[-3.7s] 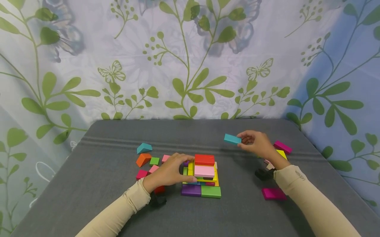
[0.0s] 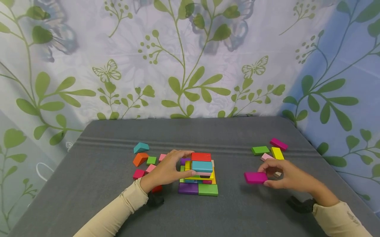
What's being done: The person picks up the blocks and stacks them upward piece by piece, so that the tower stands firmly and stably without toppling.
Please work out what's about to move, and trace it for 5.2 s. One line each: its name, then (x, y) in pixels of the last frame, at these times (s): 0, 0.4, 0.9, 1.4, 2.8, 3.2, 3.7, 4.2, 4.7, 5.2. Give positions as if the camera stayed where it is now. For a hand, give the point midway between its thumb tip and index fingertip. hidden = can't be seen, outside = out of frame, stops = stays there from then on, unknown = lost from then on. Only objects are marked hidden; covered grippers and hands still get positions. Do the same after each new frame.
magenta rectangular block: (256, 177) (243, 169) (228, 160) (210, 155) (200, 154) stops
green rectangular block: (260, 150) (260, 150) (260, 150) (260, 150) (260, 150) (260, 150) (254, 144) (231, 141) (209, 162) (204, 166)
right hand: (265, 180) (253, 172) (237, 164) (219, 158) (252, 139) (270, 150) (262, 146) (240, 144) (219, 165) (213, 170)

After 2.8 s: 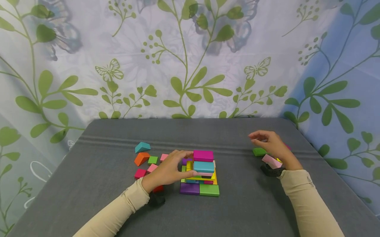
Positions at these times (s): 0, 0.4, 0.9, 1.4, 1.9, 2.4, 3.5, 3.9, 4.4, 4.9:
green rectangular block: (260, 152) (262, 151) (256, 145) (233, 141) (212, 162) (206, 167) (204, 164) stops
natural wood rectangular block: (273, 169) (273, 169) (273, 169) (273, 169) (273, 169) (273, 169) (273, 169) (273, 169) (274, 170) (258, 163)
right hand: (253, 139) (272, 151) (263, 147) (242, 144) (221, 165) (215, 171) (235, 160) (273, 162) (283, 176) (267, 167)

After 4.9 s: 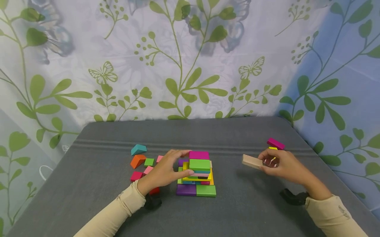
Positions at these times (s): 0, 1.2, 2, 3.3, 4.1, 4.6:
natural wood rectangular block: (253, 162) (204, 153) (199, 152) stops
light pink rectangular block: (266, 160) (266, 160) (266, 160) (264, 161) (225, 159) (204, 164)
right hand: (263, 166) (214, 155) (221, 151) (272, 166) (234, 163) (214, 167)

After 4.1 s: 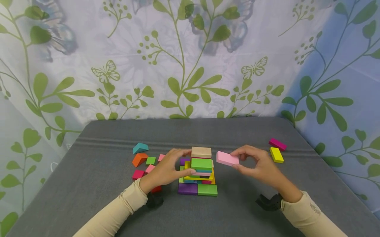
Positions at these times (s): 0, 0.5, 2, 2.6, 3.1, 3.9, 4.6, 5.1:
light pink rectangular block: (227, 159) (207, 163) (202, 160) stops
pink square block: (161, 157) (161, 157) (161, 157) (161, 157) (163, 158) (189, 145) (197, 150) (197, 149)
left hand: (195, 162) (196, 160) (196, 158) (170, 151) (165, 160) (191, 147) (199, 151) (184, 147)
right hand: (236, 163) (216, 166) (209, 157) (207, 161) stops

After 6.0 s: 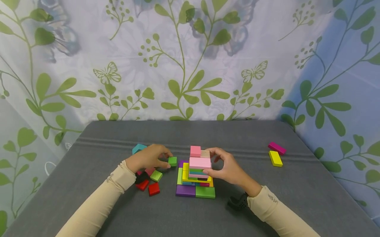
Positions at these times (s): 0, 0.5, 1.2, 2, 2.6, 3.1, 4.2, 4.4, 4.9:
green square block: (172, 161) (193, 136) (207, 151) stops
green square block: (150, 161) (150, 161) (150, 161) (150, 161) (150, 161) (155, 159) (193, 160) stops
left hand: (174, 164) (194, 139) (208, 154) (197, 145) (153, 158) (157, 161) (195, 163) stops

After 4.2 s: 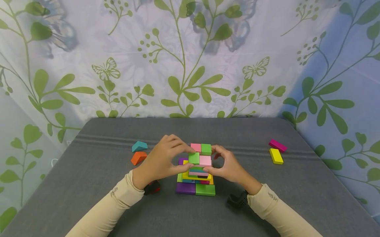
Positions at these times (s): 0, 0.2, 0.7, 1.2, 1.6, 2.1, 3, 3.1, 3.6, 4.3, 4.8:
lime green square block: (157, 174) (157, 174) (157, 174) (157, 174) (157, 174) (157, 173) (197, 151) (202, 154) (207, 158) stops
left hand: (195, 161) (196, 161) (197, 161) (189, 154) (165, 165) (159, 175) (200, 154) (205, 157) (210, 160) (195, 153) (195, 155)

